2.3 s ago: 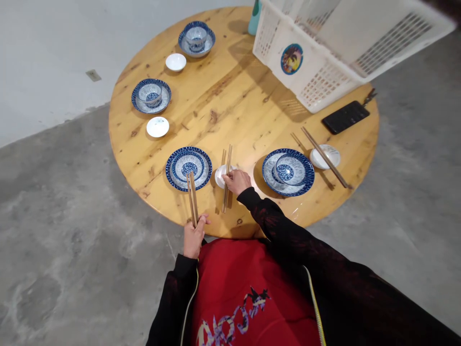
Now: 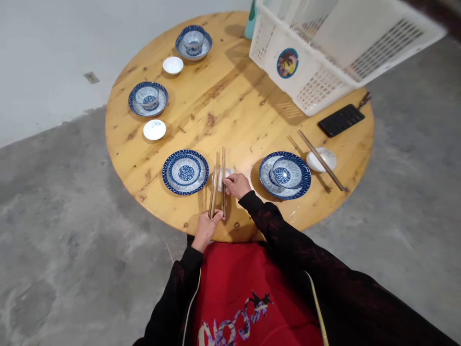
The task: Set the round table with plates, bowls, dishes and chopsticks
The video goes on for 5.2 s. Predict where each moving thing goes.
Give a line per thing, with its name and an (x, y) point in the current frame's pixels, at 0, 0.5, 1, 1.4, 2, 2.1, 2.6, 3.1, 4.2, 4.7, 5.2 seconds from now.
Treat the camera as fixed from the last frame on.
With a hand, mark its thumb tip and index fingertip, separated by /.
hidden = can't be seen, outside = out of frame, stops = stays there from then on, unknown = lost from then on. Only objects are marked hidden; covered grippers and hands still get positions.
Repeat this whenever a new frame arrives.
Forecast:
pair of brown wooden chopsticks: (212, 194) (213, 194) (212, 194) (213, 193) (212, 194) (212, 194) (204, 195) (199, 197) (205, 206) (218, 206) (226, 206)
pair of brown wooden chopsticks: (215, 194) (216, 194) (215, 194) (216, 193) (215, 194) (215, 194) (207, 194) (202, 196) (211, 202) (223, 198) (232, 197)
left hand: (223, 212)/(224, 218) (221, 213)/(222, 220) (219, 212)/(219, 218) (220, 213)/(220, 218) (219, 213)/(218, 218) (219, 213)/(218, 218) (212, 212)/(212, 218) (207, 213)/(208, 219) (221, 221)/(226, 225) (233, 221)/(234, 228) (242, 222)/(244, 227)
right hand: (224, 180)/(223, 187) (224, 179)/(223, 186) (223, 179)/(223, 186) (224, 179)/(223, 187) (224, 178)/(223, 186) (223, 178)/(223, 186) (224, 177)/(225, 185) (220, 177)/(224, 184) (208, 191)/(207, 191) (223, 190)/(224, 196) (234, 192)/(234, 197)

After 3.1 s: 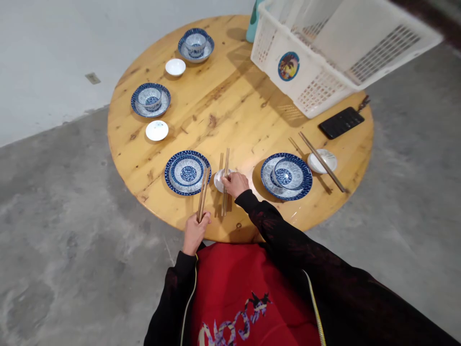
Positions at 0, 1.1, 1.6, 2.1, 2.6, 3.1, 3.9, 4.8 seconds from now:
pair of brown wooden chopsticks: (202, 197) (208, 206) (221, 206) (229, 207) (202, 211) (125, 239) (117, 236) (138, 224)
pair of brown wooden chopsticks: (205, 196) (214, 203) (226, 198) (235, 197) (226, 204) (191, 207) (190, 206) (133, 241)
left hand: (209, 213)/(210, 219) (224, 221)/(229, 225) (237, 221)/(237, 228) (245, 222)/(247, 228) (216, 218)/(228, 219) (138, 237)/(153, 229) (131, 234)/(147, 229) (144, 237)/(163, 233)
right hand: (222, 178)/(226, 185) (212, 192)/(210, 191) (227, 190)/(228, 196) (238, 192)/(237, 198) (224, 193)/(232, 200) (192, 206)/(192, 210) (192, 205)/(192, 207) (125, 226)/(143, 228)

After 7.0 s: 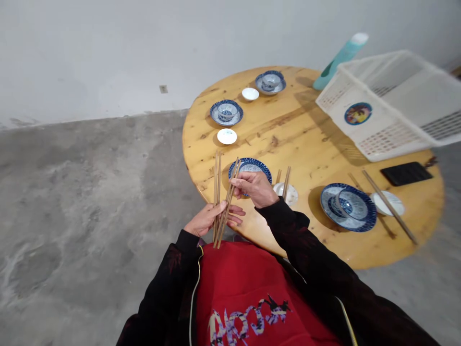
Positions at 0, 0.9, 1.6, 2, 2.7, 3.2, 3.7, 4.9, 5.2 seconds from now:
pair of brown wooden chopsticks: (217, 194) (228, 199) (277, 163) (246, 174) (233, 172) (236, 165) (239, 159) (228, 140) (227, 139)
pair of brown wooden chopsticks: (228, 202) (235, 217) (217, 218) (198, 217) (182, 225) (169, 227) (163, 200) (158, 126) (159, 116)
left hand: (227, 202)/(242, 212) (239, 218)/(240, 236) (224, 218)/(223, 231) (203, 219)/(208, 228) (186, 224)/(192, 232) (171, 226)/(179, 234) (166, 199)/(172, 209) (159, 125)/(159, 137) (160, 115)/(158, 126)
right hand: (228, 181)/(235, 189) (237, 170)/(236, 175) (318, 121)/(312, 130) (256, 161)/(256, 172) (237, 161)/(238, 170) unknown

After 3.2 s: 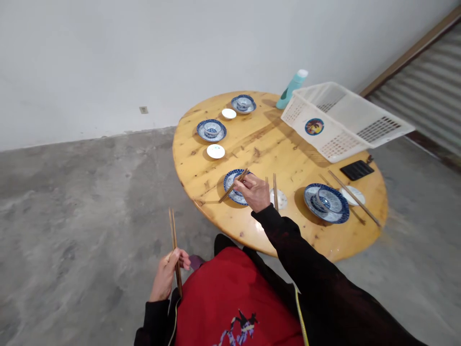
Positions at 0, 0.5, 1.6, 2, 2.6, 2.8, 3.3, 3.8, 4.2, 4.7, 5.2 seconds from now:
pair of brown wooden chopsticks: (234, 178) (235, 173) (218, 157) (218, 156) (218, 155) (219, 155) (217, 153) stops
pair of brown wooden chopsticks: (176, 251) (167, 222) (150, 147) (151, 138) (148, 131) (148, 129) (145, 127) (145, 116) (158, 102) (189, 78) (209, 84)
left hand: (179, 249)/(187, 257) (171, 220)/(177, 230) (152, 146)/(152, 157) (152, 136)/(150, 147) unknown

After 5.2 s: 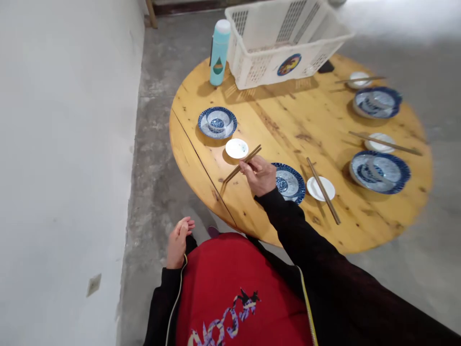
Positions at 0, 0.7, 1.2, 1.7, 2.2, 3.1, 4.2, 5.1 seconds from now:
pair of brown wooden chopsticks: (242, 164) (240, 168) (224, 154) (229, 148) (229, 141) (239, 138) stops
left hand: (187, 222)/(191, 219) (191, 195)/(197, 192) (206, 166)/(208, 177) (210, 154)/(209, 167) (211, 145)/(208, 157) (221, 144)/(218, 154) (226, 144)/(222, 154) (226, 144)/(223, 155)
right hand: (242, 162)/(239, 166) (236, 161)/(237, 168) (225, 141)/(225, 151) (234, 134)/(231, 144) (233, 127)/(231, 138) (247, 124)/(248, 132) (246, 129)/(247, 133) (249, 125)/(248, 131)

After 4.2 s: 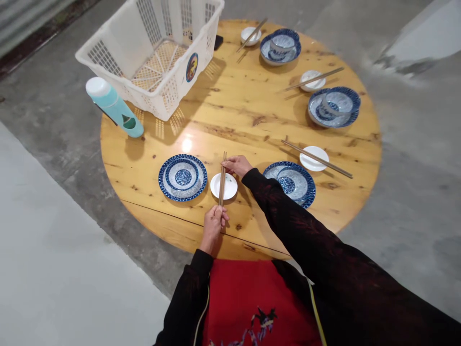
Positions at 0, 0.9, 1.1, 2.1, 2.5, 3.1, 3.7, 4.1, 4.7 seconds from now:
left hand: (224, 205)/(226, 212) (223, 203)/(227, 211) (222, 203)/(227, 211) (224, 204)/(228, 212) (222, 202)/(227, 212) (191, 232)/(196, 233) (212, 254)/(212, 256) (220, 252)/(219, 252) (215, 274)/(216, 273)
right hand: (219, 165)/(224, 168) (219, 160)/(224, 165) (219, 159)/(223, 165) (220, 158)/(223, 166) (221, 158)/(224, 165) (255, 184)/(250, 186) (264, 222)/(257, 223) (286, 235)/(277, 234) (280, 275)/(275, 271)

